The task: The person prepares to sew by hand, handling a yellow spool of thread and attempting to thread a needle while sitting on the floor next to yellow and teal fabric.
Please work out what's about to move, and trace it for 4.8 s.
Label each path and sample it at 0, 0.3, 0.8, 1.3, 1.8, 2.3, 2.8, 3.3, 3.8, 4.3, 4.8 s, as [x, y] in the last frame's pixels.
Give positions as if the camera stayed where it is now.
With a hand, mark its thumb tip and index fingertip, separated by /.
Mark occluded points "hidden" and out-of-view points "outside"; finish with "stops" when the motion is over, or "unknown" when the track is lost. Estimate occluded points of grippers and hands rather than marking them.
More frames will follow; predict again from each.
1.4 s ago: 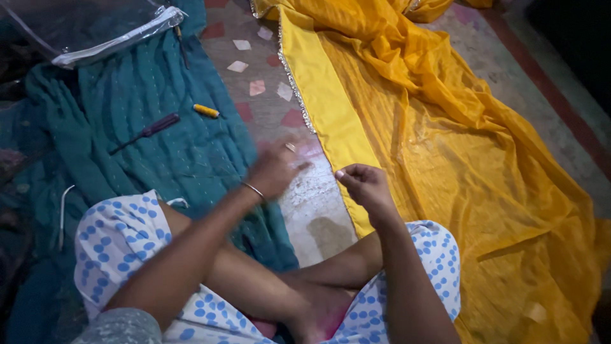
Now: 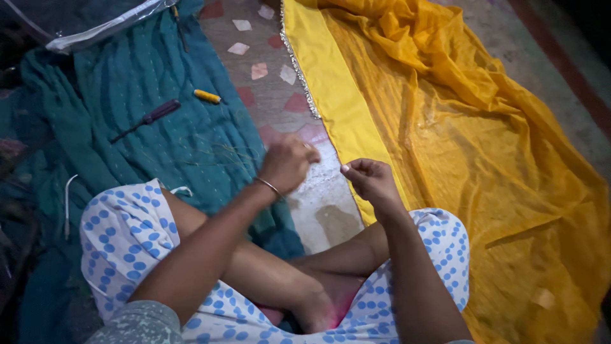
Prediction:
thin yellow thread: [320, 164] [243, 150] [330, 170] [285, 147] [243, 150] [231, 156] [238, 154] [243, 156] [283, 162] [324, 168] [303, 146]
left hand: [312, 158]/[316, 160] [209, 103]/[211, 105] [330, 173]/[330, 165] [270, 129]/[277, 135] [193, 116]/[199, 116] [194, 112]/[199, 119] [311, 157]/[310, 139] [215, 109]/[222, 112] [269, 138]/[249, 119] [311, 157]/[316, 167] [273, 128]/[281, 137]
right hand: [343, 168]/[344, 174] [349, 166]/[351, 171] [336, 169]/[338, 175] [350, 165]/[351, 171] [379, 161]/[381, 165] [385, 161]/[391, 165] [347, 161]/[347, 167] [347, 164]/[347, 171] [346, 165]/[347, 173] [339, 169]/[342, 174] [358, 165]/[361, 168]

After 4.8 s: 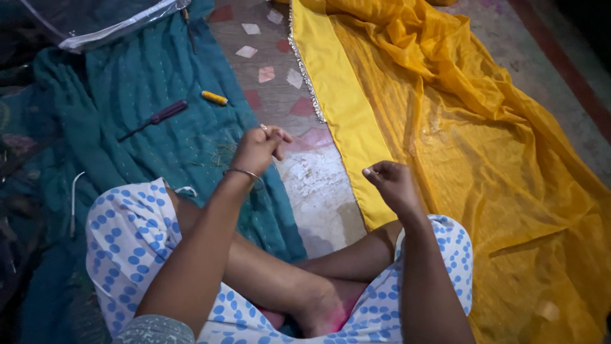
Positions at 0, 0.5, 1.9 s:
left hand: [282, 132]/[289, 142] [281, 132]/[289, 142] [405, 179]/[403, 149]
right hand: [365, 171]/[368, 174] [395, 153]/[392, 162] [566, 234]/[555, 230]

